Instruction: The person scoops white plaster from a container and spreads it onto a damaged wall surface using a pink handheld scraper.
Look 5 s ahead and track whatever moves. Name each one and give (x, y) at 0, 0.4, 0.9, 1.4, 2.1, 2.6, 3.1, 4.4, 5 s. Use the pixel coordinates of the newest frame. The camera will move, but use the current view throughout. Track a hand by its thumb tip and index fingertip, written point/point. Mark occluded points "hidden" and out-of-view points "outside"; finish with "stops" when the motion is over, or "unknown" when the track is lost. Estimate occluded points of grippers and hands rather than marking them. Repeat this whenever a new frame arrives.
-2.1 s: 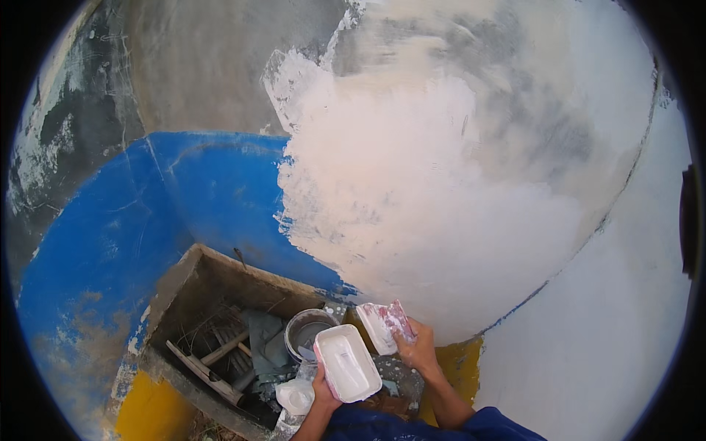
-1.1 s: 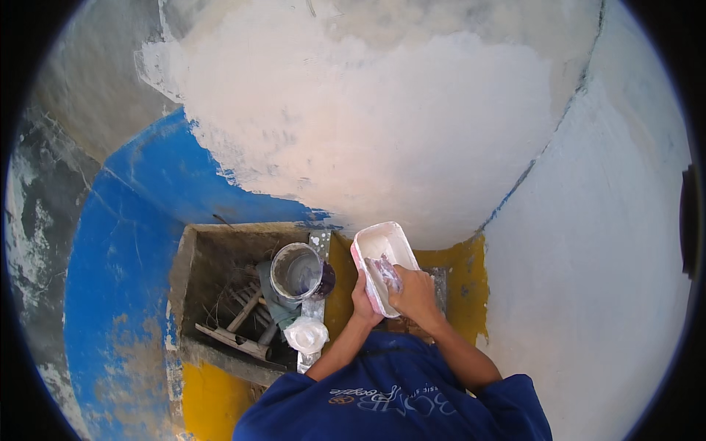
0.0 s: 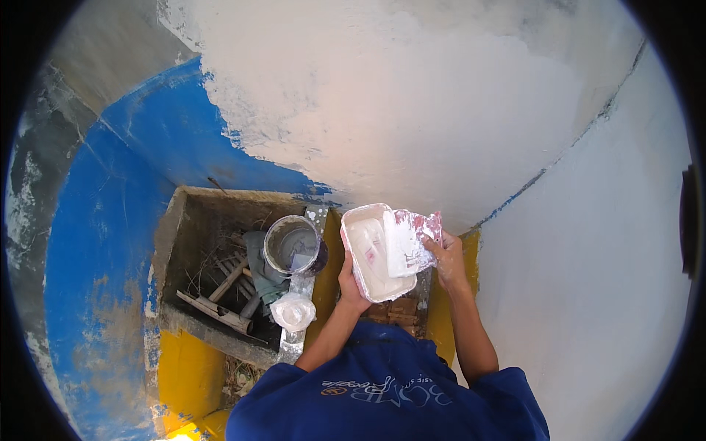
pink plastic plaster scraper: (413, 241) (405, 242) outside hidden outside hidden hidden outside hidden
white rectangular plaster container: (377, 252) (368, 247) (340, 254) (316, 270) (312, 278) (314, 280) hidden (320, 283) (319, 281)
left hand: (347, 250)/(373, 236) (339, 246)/(363, 232) (311, 259)/(333, 244) (290, 275)/(308, 257) (286, 284)/(301, 266) (287, 285)/(306, 266) unknown
right hand: (421, 238)/(417, 233) (413, 241)/(408, 237) outside unknown

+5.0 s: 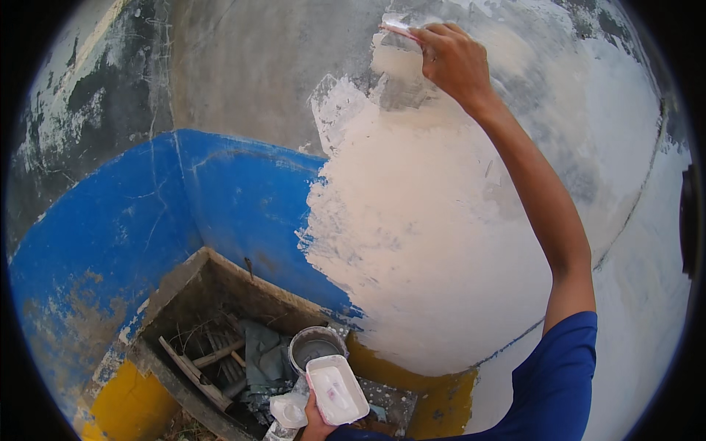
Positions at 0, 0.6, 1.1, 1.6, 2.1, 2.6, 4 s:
pink plastic plaster scraper: (404, 31) (370, 82) (427, 10) (383, 84) (405, 18) (377, 109) (389, 77)
right hand: (428, 48)/(416, 34) (386, 98)/(370, 87) (445, 38)/(434, 22) (390, 106)/(379, 91) (425, 37)/(412, 23) (384, 133)/(372, 117) (410, 92)/(393, 80)

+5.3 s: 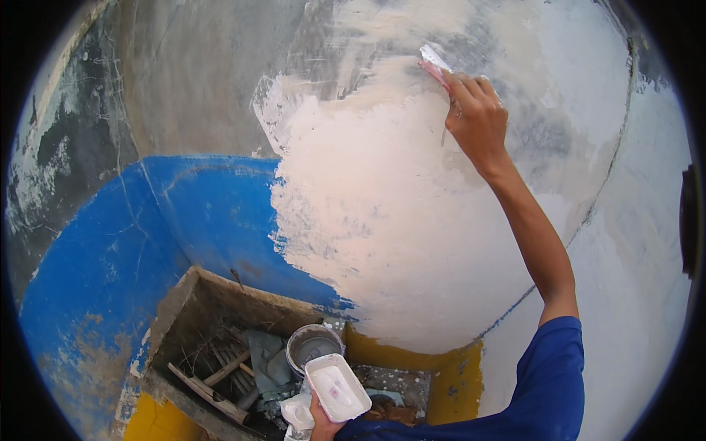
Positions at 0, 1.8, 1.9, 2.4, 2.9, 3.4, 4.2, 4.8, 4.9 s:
pink plastic plaster scraper: (437, 66) outside outside (373, 50) (426, 5) outside (315, 29) outside outside
right hand: (458, 95)/(444, 74) outside (423, 16)/(406, 4) (396, 61)/(375, 53) (442, 31)/(431, 13) (433, 4)/outside (337, 49)/(329, 39) outside outside

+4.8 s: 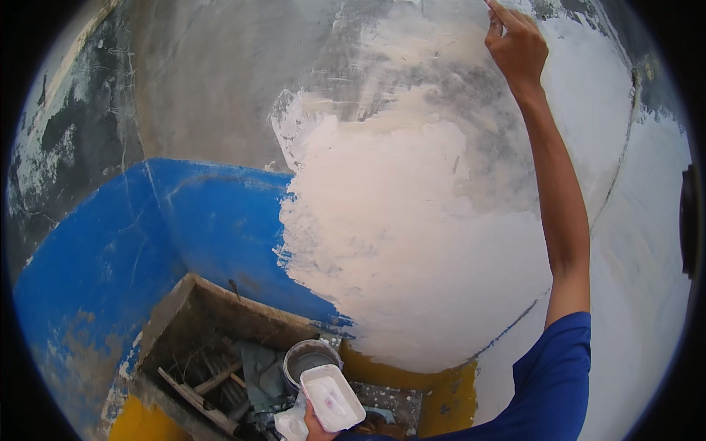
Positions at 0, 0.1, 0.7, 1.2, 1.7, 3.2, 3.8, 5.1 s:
pink plastic plaster scraper: (491, 7) (503, 5) (378, 55) (434, 9) (397, 74) (331, 60) hidden (346, 122)
left hand: (310, 397)/(323, 388) (308, 406)/(321, 403) (306, 400)/(326, 387) (304, 400)/(323, 387) (307, 399)/(327, 388) (303, 400)/(322, 388) (303, 400)/(319, 388) unknown
right hand: (499, 17)/(491, 2) (512, 16)/(507, 4) (389, 74)/(376, 59) (457, 27)/(444, 8) (408, 96)/(392, 81) (352, 78)/(334, 65) (426, 2)/outside (355, 144)/(339, 125)

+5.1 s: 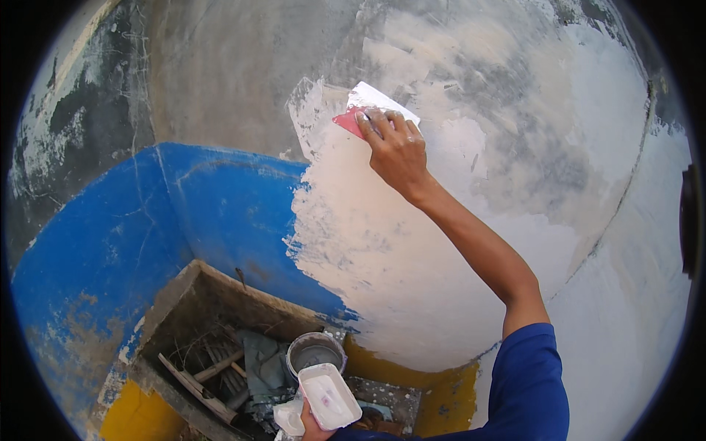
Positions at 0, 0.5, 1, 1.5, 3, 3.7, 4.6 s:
pink plastic plaster scraper: (371, 114) (364, 70) (381, 164) (389, 138) (371, 62) (432, 144) (422, 138)
right hand: (379, 136)/(364, 116) (385, 91)/(366, 76) (393, 180)/(376, 170) (402, 163)/(386, 145) (389, 78)/(373, 66) (448, 166)/(432, 149) (434, 160)/(420, 144)

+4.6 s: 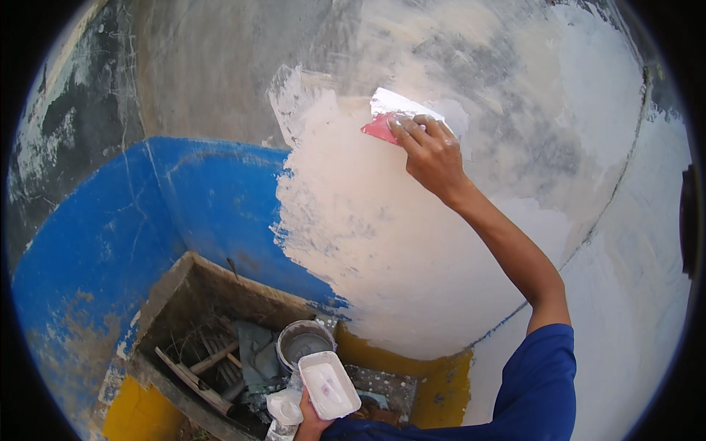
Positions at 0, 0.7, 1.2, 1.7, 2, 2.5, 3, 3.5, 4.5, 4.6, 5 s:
pink plastic plaster scraper: (398, 118) (364, 160) (366, 153) (415, 97) (375, 130) (353, 164) (392, 162) (389, 158) (405, 157) (405, 151) (561, 54)
right hand: (412, 140)/(396, 124) (379, 174)/(361, 166) (384, 170)/(365, 160) (433, 122)/(414, 98) (387, 155)/(369, 134) (369, 177)/(350, 168) (411, 179)/(389, 164) (405, 176)/(386, 164) (425, 173)/(408, 155) (418, 174)/(400, 158) (565, 74)/(562, 56)

